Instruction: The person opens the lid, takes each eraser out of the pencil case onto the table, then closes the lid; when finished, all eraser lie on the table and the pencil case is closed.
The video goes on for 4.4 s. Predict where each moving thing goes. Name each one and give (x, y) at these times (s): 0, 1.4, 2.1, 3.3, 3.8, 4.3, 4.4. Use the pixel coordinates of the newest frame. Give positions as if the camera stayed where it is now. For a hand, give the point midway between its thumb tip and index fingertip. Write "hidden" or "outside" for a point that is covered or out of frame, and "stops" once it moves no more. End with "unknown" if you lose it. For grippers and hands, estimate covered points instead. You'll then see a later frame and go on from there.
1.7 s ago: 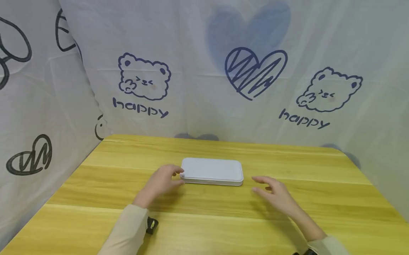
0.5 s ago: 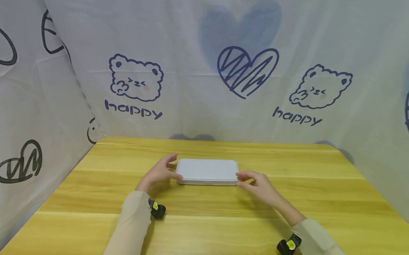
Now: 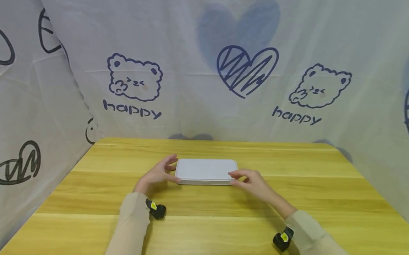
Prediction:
white pencil case lid: (206, 169) (206, 169) (206, 168) (206, 168) (206, 164) (206, 159) (206, 157)
right hand: (227, 175) (205, 178) (204, 177) (203, 177) (205, 169) (208, 161) (208, 159)

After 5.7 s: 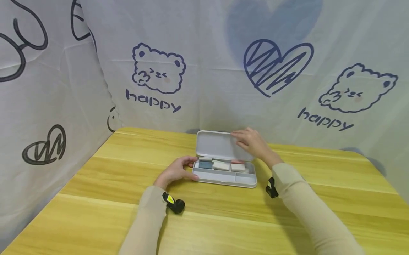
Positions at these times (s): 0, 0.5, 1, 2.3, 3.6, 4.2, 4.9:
right hand: (230, 138) (229, 139) (232, 138) (242, 164) stops

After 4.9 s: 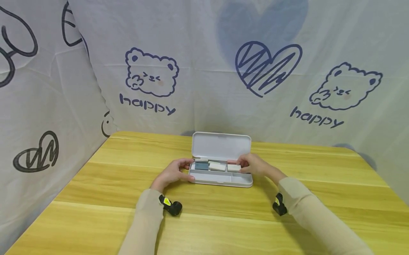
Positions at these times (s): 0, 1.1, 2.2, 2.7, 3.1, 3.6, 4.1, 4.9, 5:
white eraser: (235, 168) (246, 161) (258, 165) stops
right hand: (235, 167) (247, 159) (258, 162) (258, 164) (259, 163) (254, 159) (243, 162) (238, 168) (238, 168)

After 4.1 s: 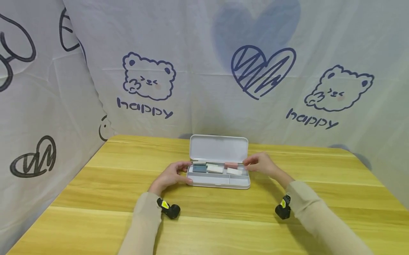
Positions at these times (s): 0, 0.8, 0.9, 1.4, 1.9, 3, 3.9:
white eraser: (235, 171) (235, 171) (235, 171) (234, 172) (234, 172) (239, 166) (255, 163)
right hand: (241, 164) (236, 170) (236, 170) (234, 171) (235, 170) (239, 161) (255, 161)

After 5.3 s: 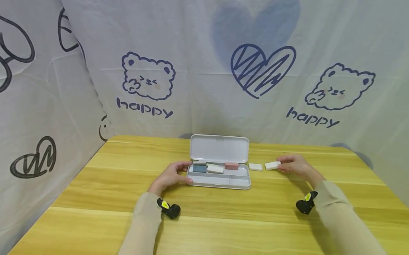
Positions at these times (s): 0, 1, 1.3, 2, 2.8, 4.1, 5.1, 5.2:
right hand: (273, 162) (274, 161) (269, 160) (253, 159) (235, 161) (234, 165) (234, 161) (235, 160)

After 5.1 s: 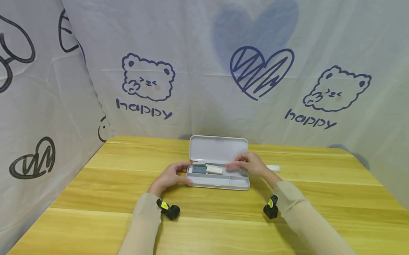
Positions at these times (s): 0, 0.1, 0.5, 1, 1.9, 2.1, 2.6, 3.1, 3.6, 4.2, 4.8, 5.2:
pink eraser: (233, 166) (233, 166) (237, 165) (246, 164) (272, 162) (277, 161) (286, 161) (287, 166) (287, 168) (288, 168) (287, 170) hidden
right hand: (233, 162) (234, 161) (238, 160) (248, 160) (273, 159) (277, 159) (287, 158) (286, 163) (285, 164) (285, 164) (277, 162) (265, 161)

